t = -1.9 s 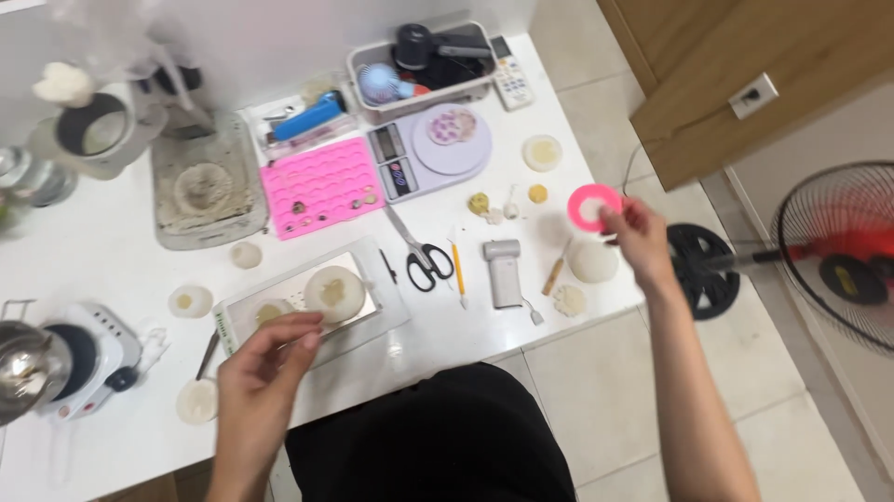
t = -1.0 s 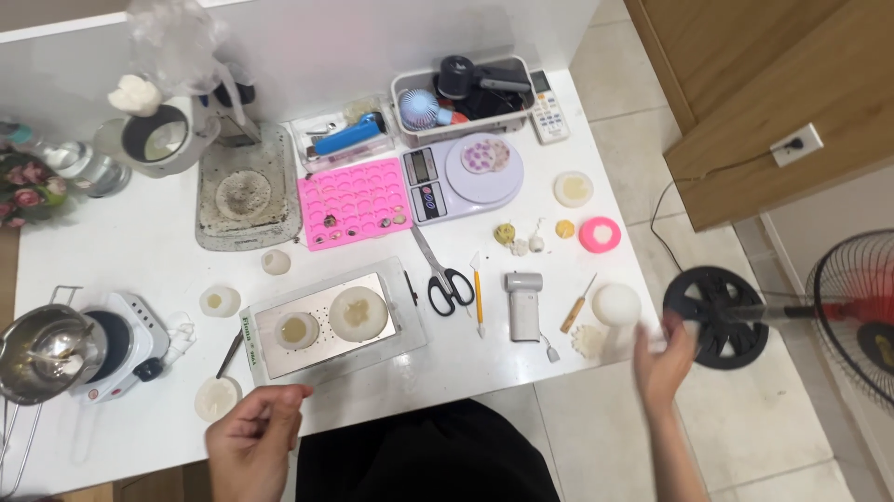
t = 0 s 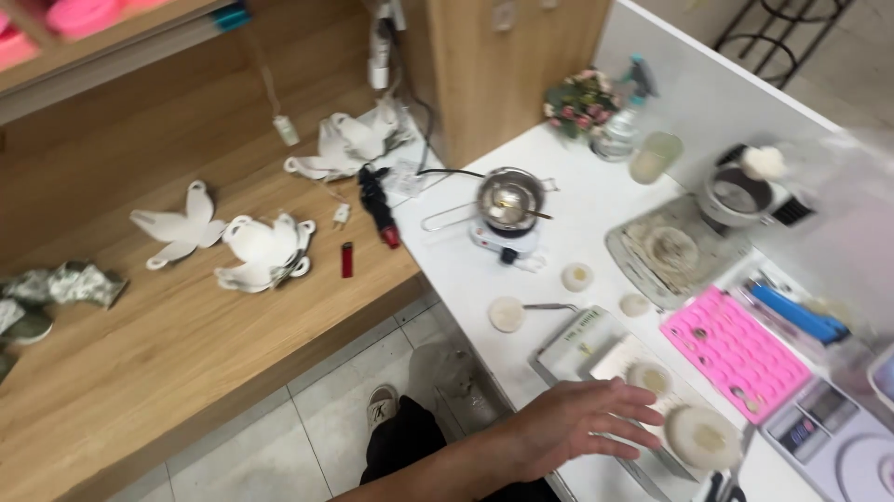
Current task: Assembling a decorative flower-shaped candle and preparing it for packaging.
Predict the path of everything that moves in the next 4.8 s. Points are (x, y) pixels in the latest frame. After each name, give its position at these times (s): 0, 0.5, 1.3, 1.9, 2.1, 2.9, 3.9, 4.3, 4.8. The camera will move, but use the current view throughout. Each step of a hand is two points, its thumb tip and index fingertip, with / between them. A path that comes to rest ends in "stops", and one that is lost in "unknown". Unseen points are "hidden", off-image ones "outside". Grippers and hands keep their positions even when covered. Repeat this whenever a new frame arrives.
white flower-shaped candle: outside (406, 282) (444, 288) (507, 331) (537, 308) (533, 298) (448, 230) stops
clear printed packaging bag: (405, 181) (405, 181) (419, 182) (416, 184) (344, 220) (338, 259) (392, 182) (389, 179) (383, 188)
left hand: (617, 375)/(648, 397) (362, 246)/(402, 252) (416, 202)/(419, 179) (403, 178)/(407, 176) (338, 201)/(344, 205) (330, 226)/(338, 218) (365, 165)/(361, 143) (376, 165)/(398, 166) (376, 171)/(381, 189)

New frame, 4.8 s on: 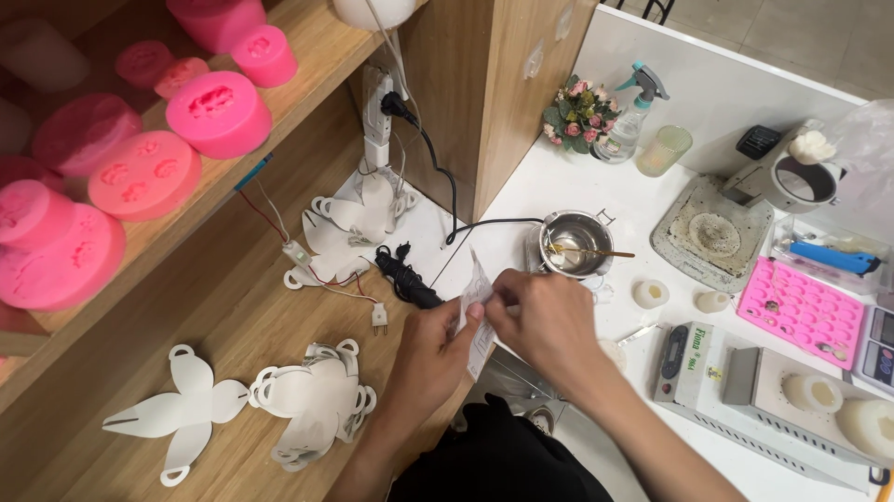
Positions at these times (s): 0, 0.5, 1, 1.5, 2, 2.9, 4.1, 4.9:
white flower-shaped candle: (548, 326) (541, 323) (529, 309) (543, 296) (542, 297) (541, 297) (515, 321) (476, 350)
clear printed packaging bag: (476, 315) (464, 315) (474, 331) (492, 317) (482, 303) (502, 301) (523, 286) (492, 314)
left hand: (479, 307)/(479, 319) (446, 314)/(452, 310) (445, 333)/(471, 311) (462, 317)/(505, 312) (461, 302)/(438, 246) (431, 291)/(501, 266) (455, 271)/(529, 251) (428, 299)/(491, 288)
right hand: (489, 300)/(501, 298) (517, 301)/(512, 309) (551, 285)/(506, 288) (563, 258)/(518, 266) (559, 256)/(523, 268) (571, 235)/(525, 256) (586, 280)/(579, 237) (606, 309)/(614, 278)

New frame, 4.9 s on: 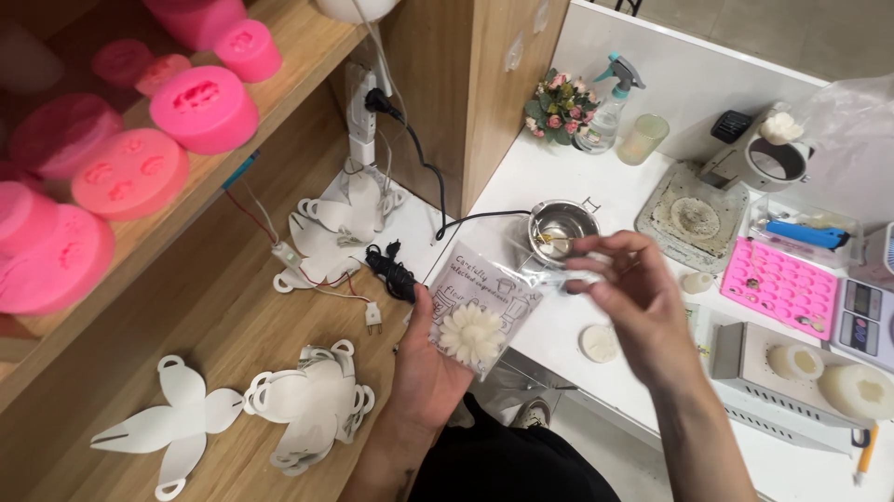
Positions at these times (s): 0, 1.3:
white flower-shaped candle: (471, 335) (524, 329)
clear printed packaging bag: (485, 297) (523, 324)
left hand: (420, 286)/(481, 273) (492, 300)/(499, 291)
right hand: (595, 282)/(600, 252) (568, 316)/(564, 286)

